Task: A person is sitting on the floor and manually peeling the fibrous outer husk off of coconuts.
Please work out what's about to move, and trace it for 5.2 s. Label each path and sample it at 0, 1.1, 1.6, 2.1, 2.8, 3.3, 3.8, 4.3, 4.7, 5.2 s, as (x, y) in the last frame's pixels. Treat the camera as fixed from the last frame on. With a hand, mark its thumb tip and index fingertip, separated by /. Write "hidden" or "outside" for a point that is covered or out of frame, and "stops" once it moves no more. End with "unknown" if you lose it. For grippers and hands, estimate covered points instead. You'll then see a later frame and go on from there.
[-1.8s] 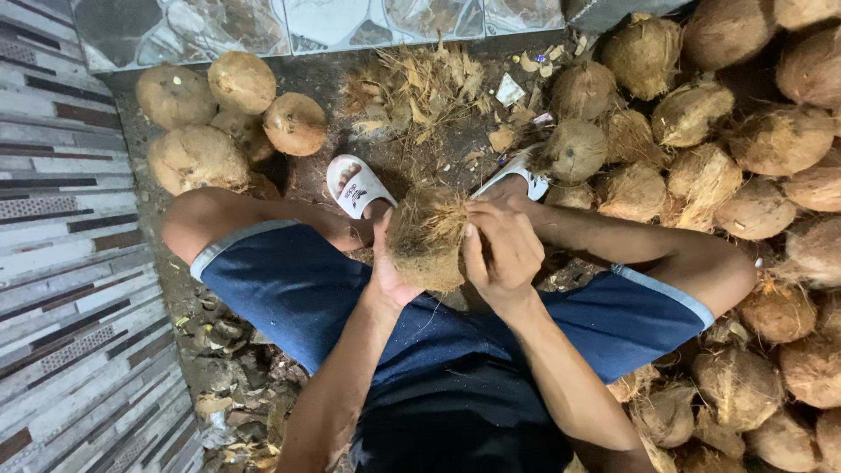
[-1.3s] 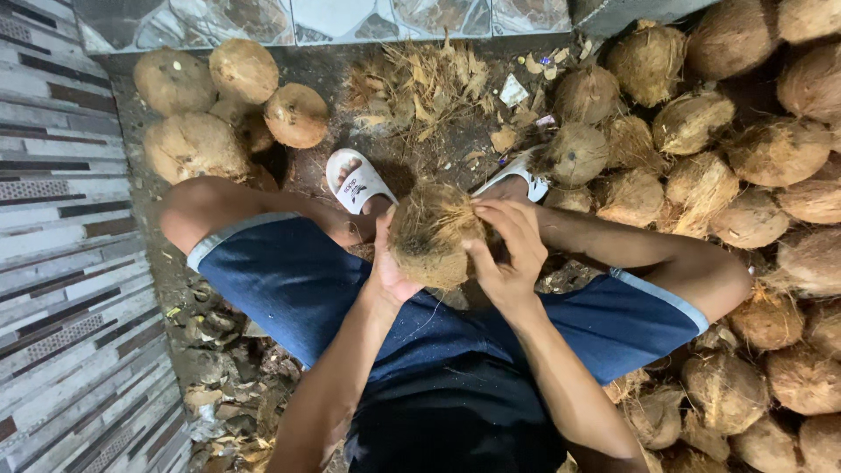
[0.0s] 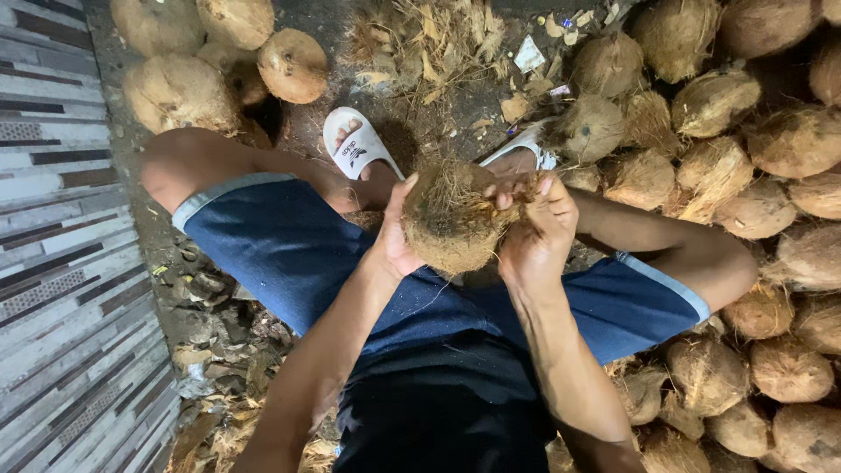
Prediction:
brown fibrous coconut: (453, 218) (449, 231) (452, 220) (450, 224) (448, 228) (443, 225) (450, 222) (468, 227) (468, 229) (479, 222)
left hand: (426, 169)/(457, 185) (431, 182)/(452, 194) (431, 173)/(465, 185) (410, 180)/(461, 187) (414, 189)/(466, 187) (422, 176)/(482, 188) (417, 169)/(470, 182) (429, 169)/(447, 178) (478, 205)/(438, 184) (484, 205)/(442, 179)
right hand: (544, 185)/(516, 198) (534, 220)/(501, 254) (605, 186)/(549, 224) (512, 229)/(483, 220) (506, 247)/(482, 256) (539, 210)/(494, 234) (592, 193)/(553, 217) (543, 246)/(523, 284) (533, 235)/(523, 274) (621, 193)/(574, 257)

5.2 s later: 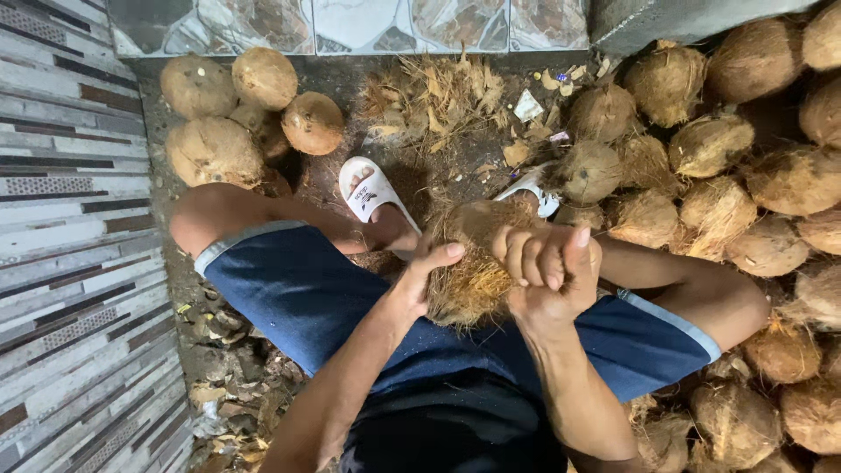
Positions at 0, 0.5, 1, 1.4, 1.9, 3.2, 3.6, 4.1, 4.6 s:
brown fibrous coconut: (473, 263) (466, 246) (475, 265) (477, 269) (468, 272) (484, 268) (477, 275) (473, 285) (474, 276)
left hand: (473, 248)/(441, 223) (462, 254)/(440, 188) (473, 263)/(437, 213) (480, 263)/(457, 209) (456, 259)/(453, 217) (459, 265)/(450, 221) (459, 260)/(462, 268) (411, 327)/(462, 277) (403, 334)/(460, 257)
right hand: (590, 237)/(556, 295) (580, 355)/(559, 263) (480, 339)/(453, 305) (565, 320)/(517, 335) (473, 362)/(471, 350) (565, 358)/(525, 361) (524, 338)/(483, 327) (584, 301)/(531, 330) (581, 285)/(526, 301)

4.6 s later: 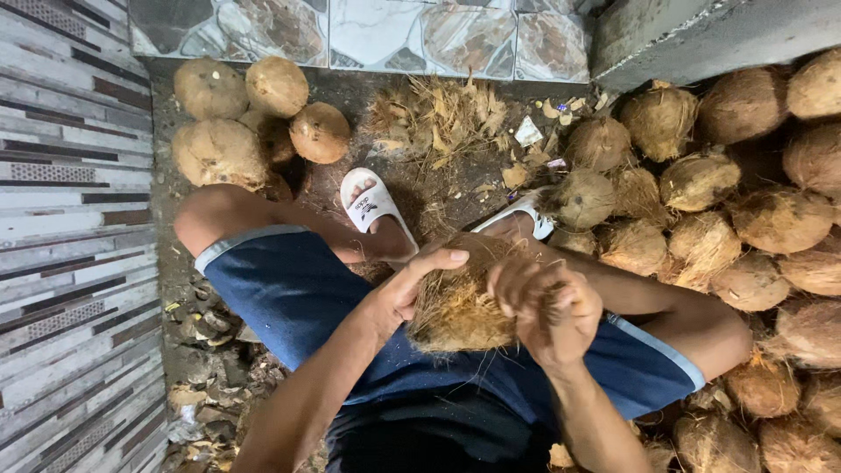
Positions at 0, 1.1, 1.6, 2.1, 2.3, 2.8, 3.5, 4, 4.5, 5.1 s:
brown fibrous coconut: (468, 289) (465, 297) (466, 289) (460, 303) (459, 307) (472, 258) (460, 279) (469, 287) (468, 283) (463, 271)
long strip of coconut husk: hidden hidden hidden (506, 291) (530, 295) (559, 275) (527, 299) (543, 287) (538, 293) (513, 252)
left hand: (396, 341)/(456, 269) (457, 265)/(470, 260) (463, 256)/(465, 252) (440, 303)/(461, 267) (476, 272)/(466, 269) (458, 263)/(448, 210) (471, 257)/(481, 240) (473, 239)/(470, 237) (466, 233)/(473, 230) (443, 218)/(461, 222)
right hand: (572, 302)/(519, 315) (497, 277)/(491, 286) (467, 313)/(548, 254) (483, 293)/(469, 303) (512, 281)/(501, 308) (568, 256)/(546, 260) (524, 298)/(500, 335) (592, 272)/(544, 327) (580, 292)/(532, 319) (523, 295)/(528, 229)

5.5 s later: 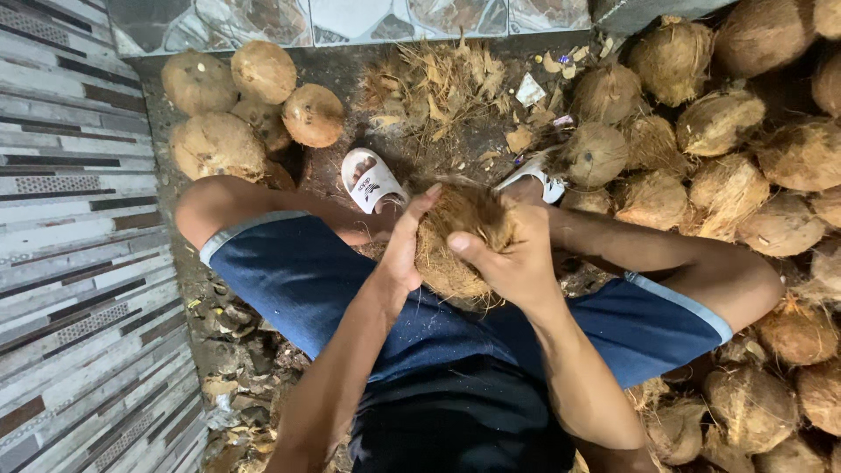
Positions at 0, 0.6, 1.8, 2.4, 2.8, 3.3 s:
brown fibrous coconut: (460, 242) (461, 234) (434, 217) (414, 207) (414, 211) (362, 211)
long strip of coconut husk: (484, 218) (561, 213) (601, 244) (605, 177) (643, 147) (746, 104)
left hand: (436, 195)/(448, 189) (431, 177)/(458, 183) (387, 182)/(427, 169) (356, 182)/(401, 163) (350, 191)/(404, 172) (285, 195)/(329, 174)
right hand: (461, 240)/(476, 246) (546, 243)/(555, 206) (525, 205)/(522, 225) (487, 218)/(520, 156) (585, 162)/(552, 221) (655, 143)/(624, 193)

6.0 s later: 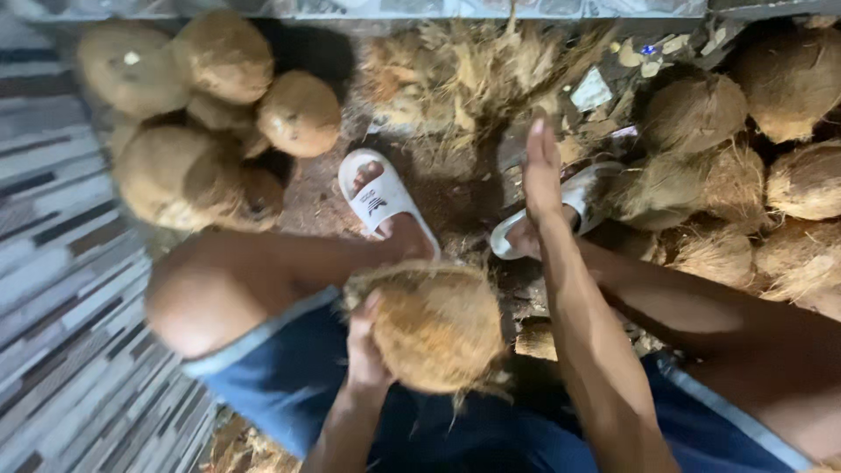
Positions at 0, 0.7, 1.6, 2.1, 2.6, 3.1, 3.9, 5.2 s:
brown fibrous coconut: (435, 326) (457, 392) (454, 454) outside (453, 458) (451, 422) (453, 405) (448, 429)
left hand: (381, 309)/(395, 294) (462, 441)/(429, 354) (422, 430)/(444, 389) (422, 382)/(447, 354) (454, 440)/(458, 377) (445, 405)/(455, 350) (436, 386)/(446, 336) (435, 405)/(451, 366)
right hand: (536, 123)/(546, 119) (463, 431)/(502, 328) outside outside outside outside outside outside

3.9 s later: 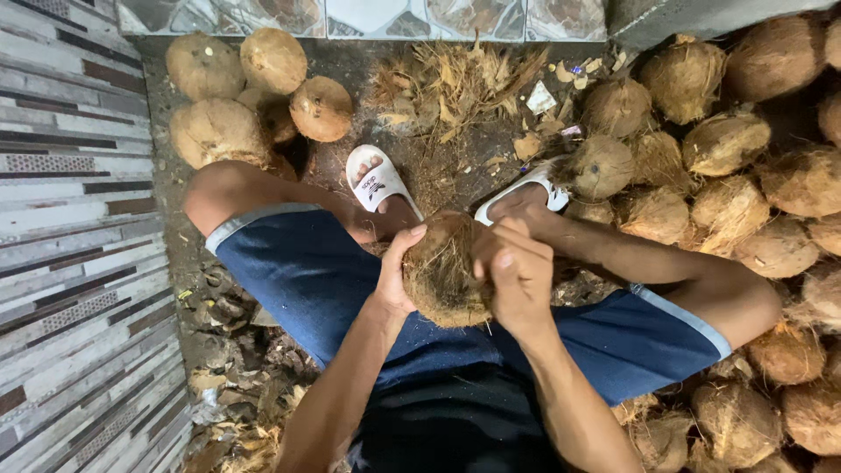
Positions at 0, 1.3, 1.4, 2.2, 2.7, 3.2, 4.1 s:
brown fibrous coconut: (448, 269) (445, 271) (446, 271) (443, 269) (443, 271) (437, 269) (361, 297)
small tuft of coconut fibers: hidden hidden (480, 275) (501, 267) (546, 229) (551, 209) (608, 158)
left hand: (434, 230)/(441, 220) (434, 228)/(445, 225) (435, 224)/(448, 221) (420, 228)/(440, 217) (421, 237)/(449, 230) (412, 222)/(446, 214) (339, 253)/(352, 255)
right hand: (515, 252)/(480, 285) (501, 252)/(474, 279) (530, 237)/(494, 271) (466, 296)/(475, 280) (543, 226)/(523, 227) (572, 210)/(523, 220) (590, 178)/(566, 177)

